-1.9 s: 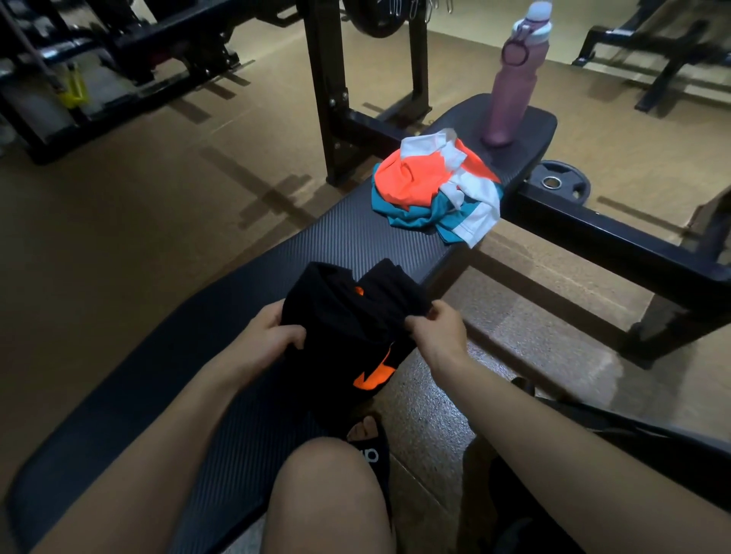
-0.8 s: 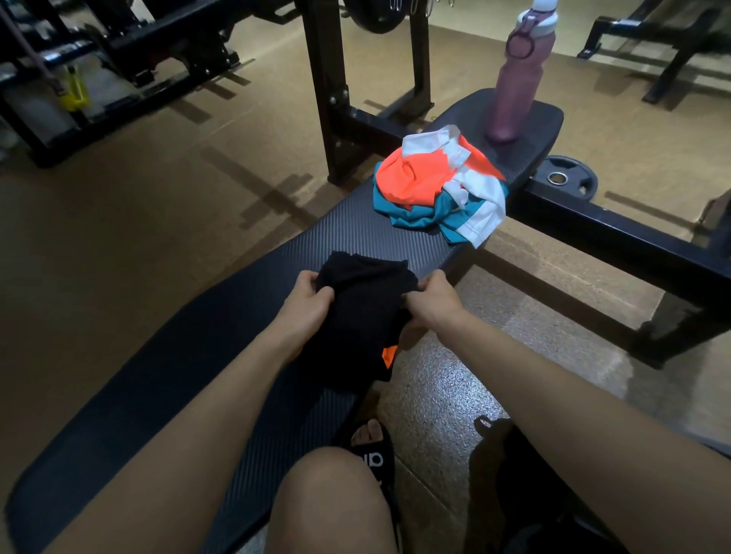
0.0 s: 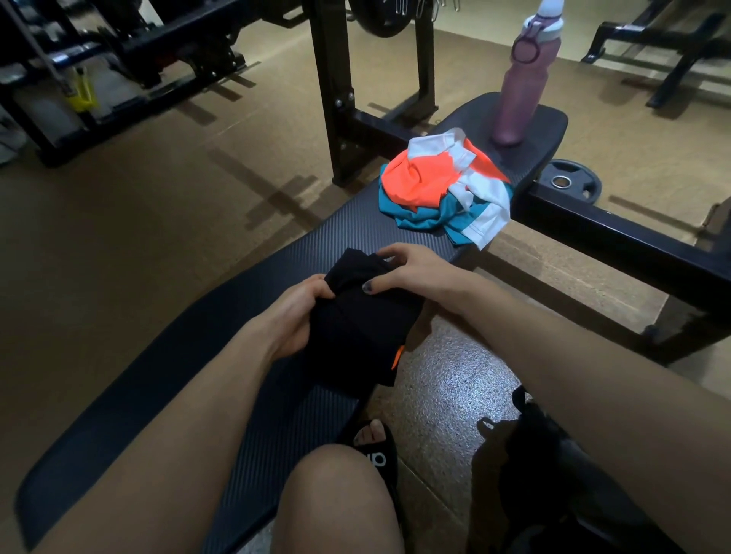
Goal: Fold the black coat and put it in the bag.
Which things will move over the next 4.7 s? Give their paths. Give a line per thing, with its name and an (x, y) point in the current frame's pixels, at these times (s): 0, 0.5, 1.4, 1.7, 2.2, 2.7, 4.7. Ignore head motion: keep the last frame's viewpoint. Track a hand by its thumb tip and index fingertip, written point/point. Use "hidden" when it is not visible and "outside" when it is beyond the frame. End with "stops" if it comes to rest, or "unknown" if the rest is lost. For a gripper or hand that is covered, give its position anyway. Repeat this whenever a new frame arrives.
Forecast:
black coat with orange patch: (361, 320) (361, 320) (361, 321) (372, 350) outside outside outside
left hand: (332, 299)/(346, 284) (330, 301)/(341, 284) (368, 310)/(323, 306) (378, 335)/(368, 319) outside/(545, 495) outside outside/(611, 537)
right hand: (365, 289)/(370, 257) (365, 291)/(379, 271) (369, 275)/(390, 275) (386, 292)/(405, 307) (534, 552)/(542, 395) outside outside

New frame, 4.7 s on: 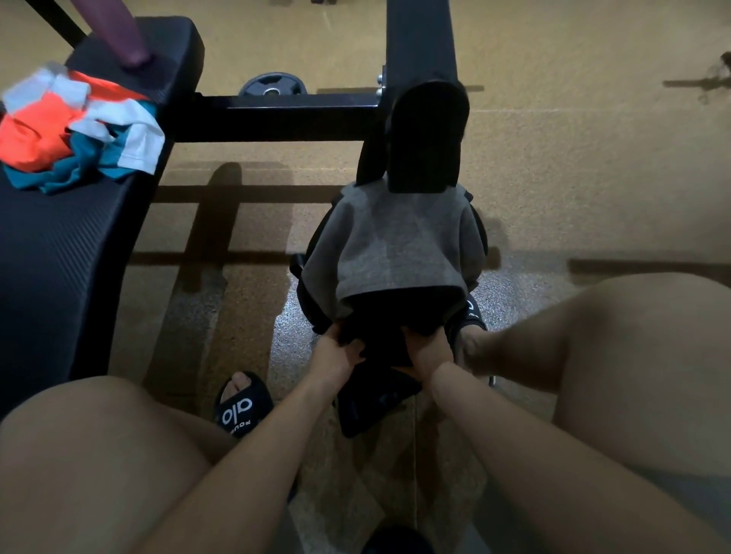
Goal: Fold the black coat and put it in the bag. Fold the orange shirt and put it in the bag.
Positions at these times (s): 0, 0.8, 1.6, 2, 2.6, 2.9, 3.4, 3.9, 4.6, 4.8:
black coat with orange patch: (383, 348) (361, 400) hidden hidden hidden hidden hidden hidden (286, 410) (286, 410)
orange, teal and white shirt: (74, 128) (74, 128) (74, 128) (64, 142) outside outside outside outside outside outside
left hand: (363, 346)/(359, 324) (320, 372)/(325, 350) (102, 254)/(73, 219) (89, 247)/(45, 220) outside outside outside outside outside outside
right hand: (397, 327)/(419, 329) (359, 377)/(366, 374) (94, 180)/(89, 132) (83, 197)/(90, 194) (15, 372)/outside outside outside outside outside outside

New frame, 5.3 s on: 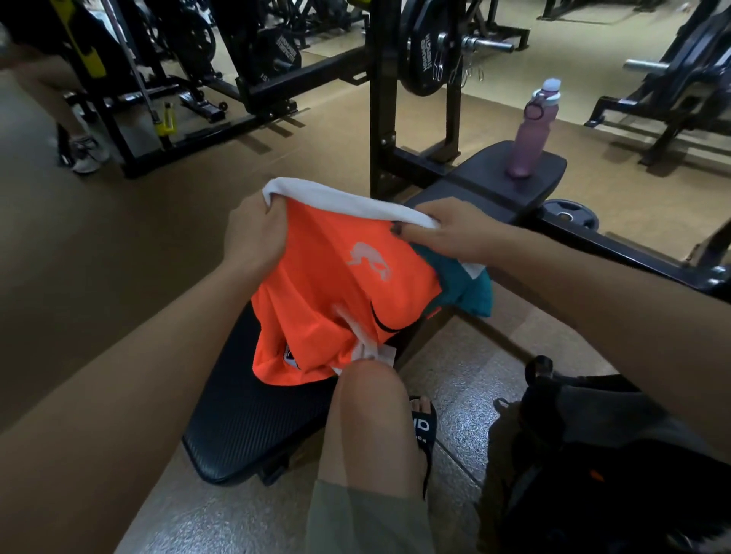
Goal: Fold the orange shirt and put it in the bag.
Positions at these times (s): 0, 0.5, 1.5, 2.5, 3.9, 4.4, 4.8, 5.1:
orange, teal and white shirt: (348, 280) (336, 289) (351, 288) (343, 285) (362, 286) (358, 291) (354, 292) (348, 292)
left hand: (273, 194)/(284, 220) (245, 219)/(258, 245) (379, 325)/(356, 322) (386, 298)/(370, 305) (344, 350)/(330, 324) (302, 355)/(255, 340) (303, 356)/(259, 345) (305, 356)/(263, 339)
right hand: (394, 228)/(408, 237) (431, 279)/(414, 259) (417, 297)/(442, 291) (382, 285)/(377, 282) (432, 306)/(444, 294) (438, 310)/(446, 303) (350, 345)/(357, 324) (334, 367)/(351, 354)

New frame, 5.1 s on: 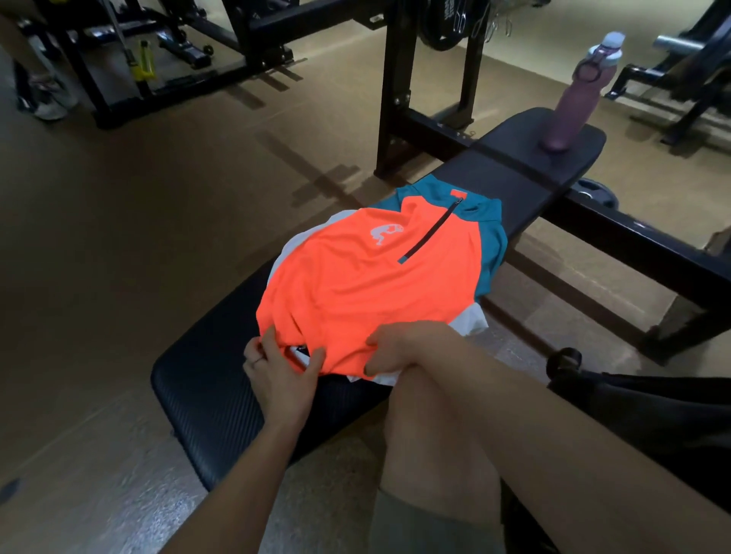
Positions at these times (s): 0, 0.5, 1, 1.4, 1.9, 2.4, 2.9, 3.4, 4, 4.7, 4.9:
orange, teal and white shirt: (377, 280) (380, 286) (387, 284) (389, 282) (360, 284) (362, 293) (353, 316) (342, 307) (333, 316) (333, 322) (341, 321)
left hand: (322, 350)/(273, 329) (310, 347)/(275, 323) (295, 341)/(280, 333) (270, 328)/(268, 329) (210, 338)/(198, 347) (197, 354)/(189, 353) (165, 391)/(171, 372) (177, 372)/(184, 327) (164, 354)/(164, 343) (196, 384)/(152, 382) (217, 414)/(176, 398)
right hand: (360, 367)/(375, 350) (354, 380)/(377, 354) (356, 375)/(371, 350) (354, 378)/(366, 351) (360, 330)/(361, 320) (325, 387)/(321, 381) (264, 441)/(254, 408) (252, 303)/(239, 290) (230, 294)/(220, 281) (243, 423)/(242, 404) (254, 513)/(245, 481)

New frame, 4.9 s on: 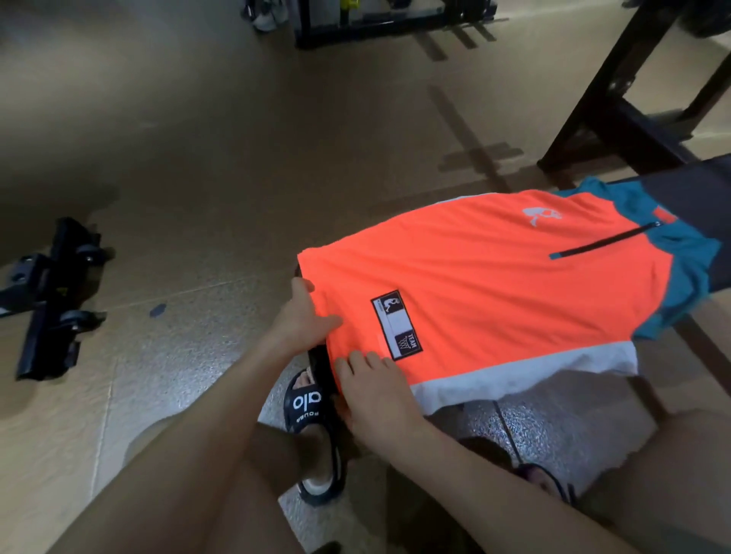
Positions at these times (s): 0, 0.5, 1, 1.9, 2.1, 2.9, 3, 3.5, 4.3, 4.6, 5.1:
orange, teal and white shirt: (485, 291) (476, 296) (474, 300) (495, 282) (508, 284) (508, 288) (510, 287) (536, 286) (525, 262) (520, 269) (547, 281)
left hand: (342, 321)/(313, 293) (298, 328)/(312, 326) (294, 340)/(297, 325) (585, 385)/(588, 320) (561, 376)/(577, 328) (619, 300)/(597, 263) (616, 260)/(599, 229) (590, 194)/(584, 187) (669, 235)/(667, 199) (666, 296)/(643, 255) outside/(701, 373)
right hand: (344, 418)/(346, 388) (327, 410)/(314, 384) (414, 409)/(394, 375) (647, 325)/(633, 315) (666, 323)/(648, 304) (687, 297)/(703, 280) (674, 276)/(683, 260) (646, 255)/(652, 232) (684, 283)/outside (664, 320)/(647, 312) (691, 337)/(659, 322)

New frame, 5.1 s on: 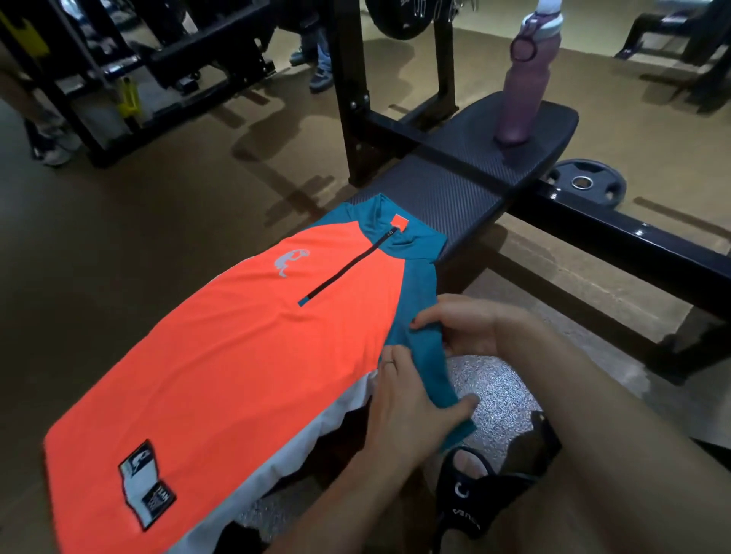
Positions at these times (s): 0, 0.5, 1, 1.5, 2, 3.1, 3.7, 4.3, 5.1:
orange, teal and white shirt: (251, 354) (250, 364) (252, 360) (248, 358) (247, 359) (244, 359) (246, 359) (250, 360) (276, 345)
left hand: (476, 400)/(420, 367) (387, 381)/(382, 380) (298, 344)/(271, 326) (303, 347)/(289, 327) (267, 303)/(267, 321) (340, 367)/(320, 346) (365, 396)/(367, 399) (358, 368)/(352, 324) (280, 246)/(269, 220)
right hand: (412, 331)/(395, 325) (397, 311)/(391, 299) (382, 272)/(392, 257) (381, 303)/(375, 292) (403, 264)/(401, 247) (406, 267)/(406, 260) (404, 265)/(404, 263) (370, 300)/(365, 277) (316, 216)/(316, 216)

